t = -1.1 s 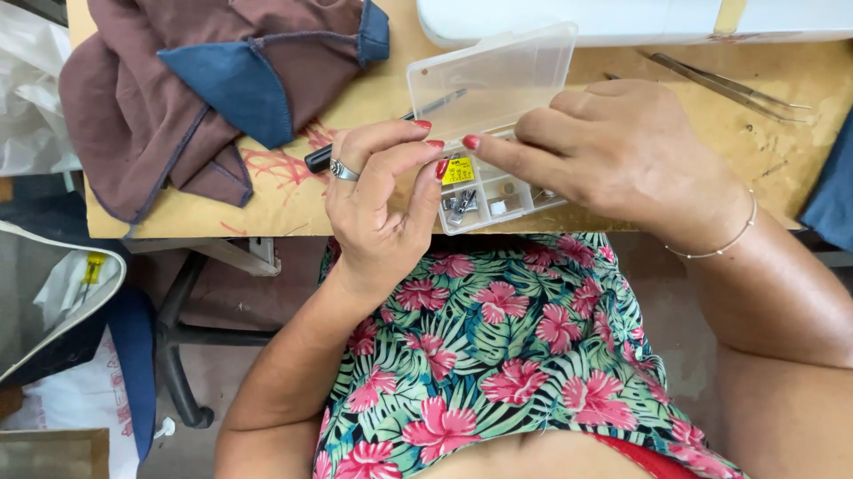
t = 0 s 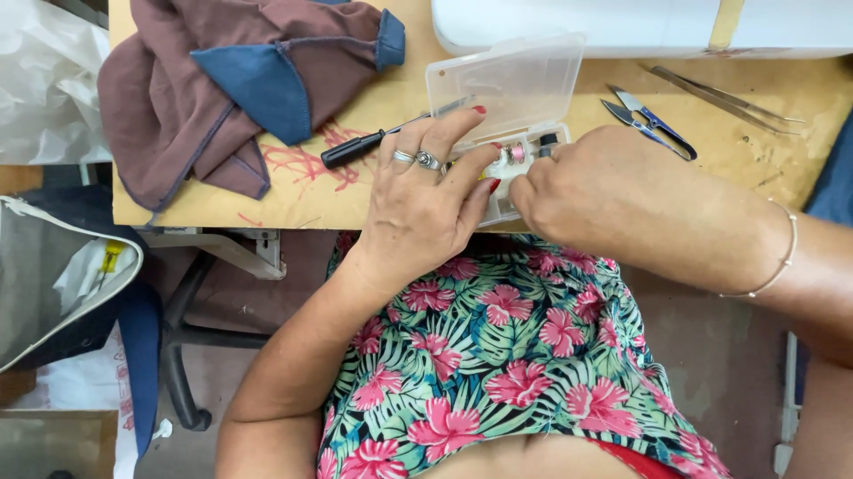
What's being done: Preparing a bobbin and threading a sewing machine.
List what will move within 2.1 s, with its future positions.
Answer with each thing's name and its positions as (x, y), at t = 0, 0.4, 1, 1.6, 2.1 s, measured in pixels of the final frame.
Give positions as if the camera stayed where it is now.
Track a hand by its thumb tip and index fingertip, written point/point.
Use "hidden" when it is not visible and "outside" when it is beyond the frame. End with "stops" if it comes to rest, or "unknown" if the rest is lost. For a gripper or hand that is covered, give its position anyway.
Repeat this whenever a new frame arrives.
clear plastic compartment box: (510, 170) (508, 166) (519, 167) (573, 170) (559, 175)
left hand: (487, 175)/(491, 153) (500, 191)/(500, 181) (465, 125)/(433, 67) (574, 218)/(559, 159) (544, 218)/(553, 171)
right hand: (556, 185)/(558, 200) (522, 180)/(569, 191) (574, 175)/(571, 159) outside (838, 124)/(846, 109)

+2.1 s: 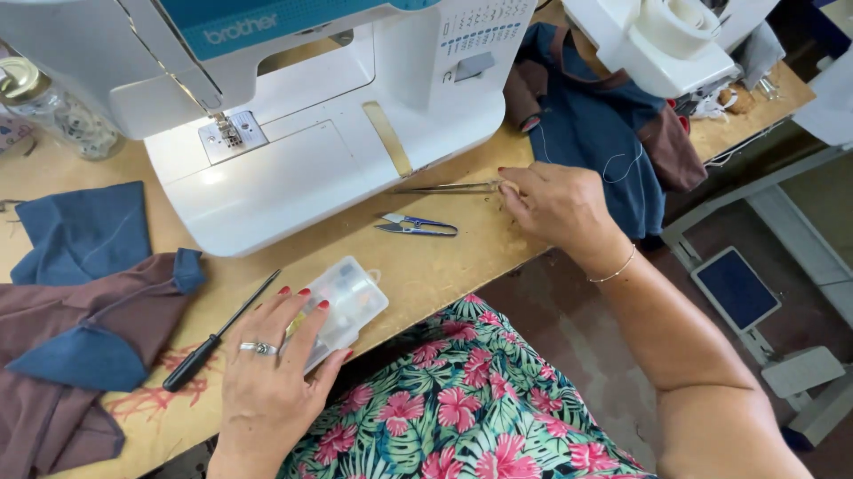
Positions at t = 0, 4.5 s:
left hand: (344, 344)/(321, 313) (98, 329)/(59, 309)
right hand: (506, 184)/(504, 174) outside

